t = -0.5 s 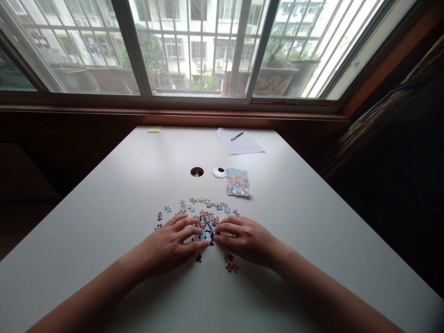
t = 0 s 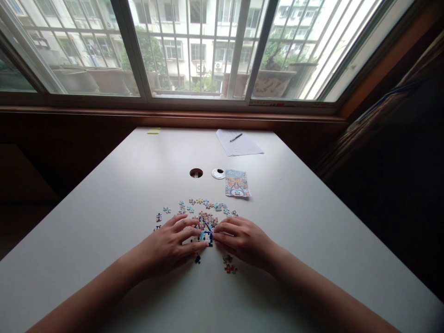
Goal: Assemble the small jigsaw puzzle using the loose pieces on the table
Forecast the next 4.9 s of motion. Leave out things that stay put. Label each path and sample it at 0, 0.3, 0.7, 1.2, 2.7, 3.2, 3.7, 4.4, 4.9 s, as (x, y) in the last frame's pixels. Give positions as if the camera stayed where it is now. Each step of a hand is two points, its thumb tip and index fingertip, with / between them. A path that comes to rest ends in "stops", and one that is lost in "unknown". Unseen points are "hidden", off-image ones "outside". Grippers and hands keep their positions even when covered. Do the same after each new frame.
right hand: (218, 242)/(214, 240) (215, 239)/(213, 238) (216, 239)/(214, 241) (214, 239)/(210, 240) (213, 244)/(215, 247) (215, 244)/(217, 246) (215, 242)/(216, 245) (214, 243)/(216, 247) (210, 248)/(214, 246)

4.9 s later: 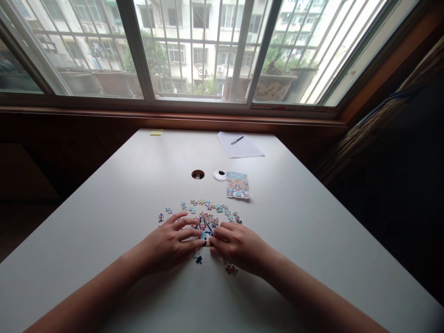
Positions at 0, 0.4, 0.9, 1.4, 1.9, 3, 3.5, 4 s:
right hand: (212, 248)/(216, 246) (216, 243)/(217, 247) (216, 245)/(217, 247) (218, 243)/(216, 243) (215, 248)/(211, 244) (211, 236)/(211, 239) stops

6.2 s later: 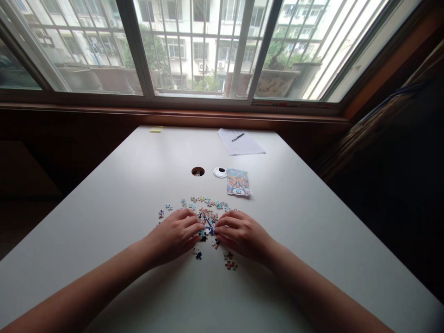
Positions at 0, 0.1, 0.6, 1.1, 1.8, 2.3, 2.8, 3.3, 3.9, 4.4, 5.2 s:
left hand: (201, 236)/(206, 231) (204, 233)/(206, 230) (210, 231)/(206, 232) stops

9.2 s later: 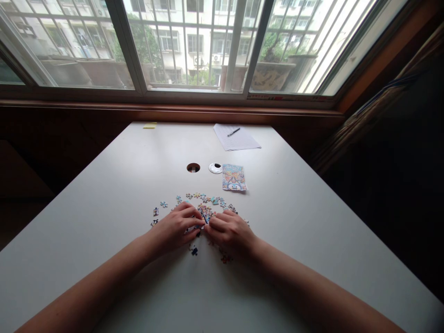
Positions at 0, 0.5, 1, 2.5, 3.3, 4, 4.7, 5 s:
navy and white puzzle piece: (155, 222) (155, 222) hidden hidden hidden hidden hidden (176, 217)
left hand: (199, 229)/(206, 226) (198, 228)/(206, 225) (196, 221)/(202, 219) (187, 216)/(187, 220) (181, 218)/(181, 222) (177, 212)/(181, 215) (178, 215)/(183, 216) (179, 216)/(179, 217)
right hand: (208, 228)/(211, 232) (208, 228)/(211, 233) (216, 220)/(213, 221) (216, 223)/(212, 221) (216, 222)/(213, 223) stops

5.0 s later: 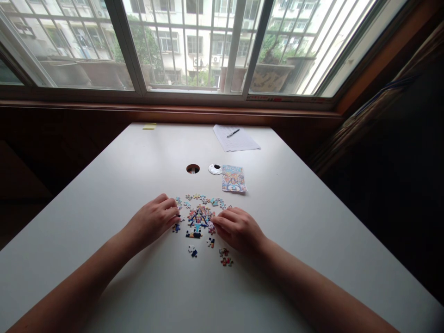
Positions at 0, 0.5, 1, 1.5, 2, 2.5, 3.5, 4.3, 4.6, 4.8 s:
navy and white puzzle piece: (176, 218) (176, 219) (178, 219) (188, 224) (189, 224) stops
left hand: (178, 218)/(178, 219) (176, 219)/(179, 220) (180, 220)/(180, 220) (188, 228)/(188, 228) (189, 228)/(189, 226) (189, 227)/(190, 226) (186, 232)/(196, 232) (177, 222)/(188, 222) stops
right hand: (217, 224)/(214, 225) (216, 224)/(213, 226) (216, 224)/(213, 226) (212, 230)/(207, 231) (212, 230)/(208, 232) (212, 230)/(208, 232) (211, 231)/(207, 232) (212, 230)/(208, 232) (214, 234)/(208, 233) (212, 247)/(206, 244)

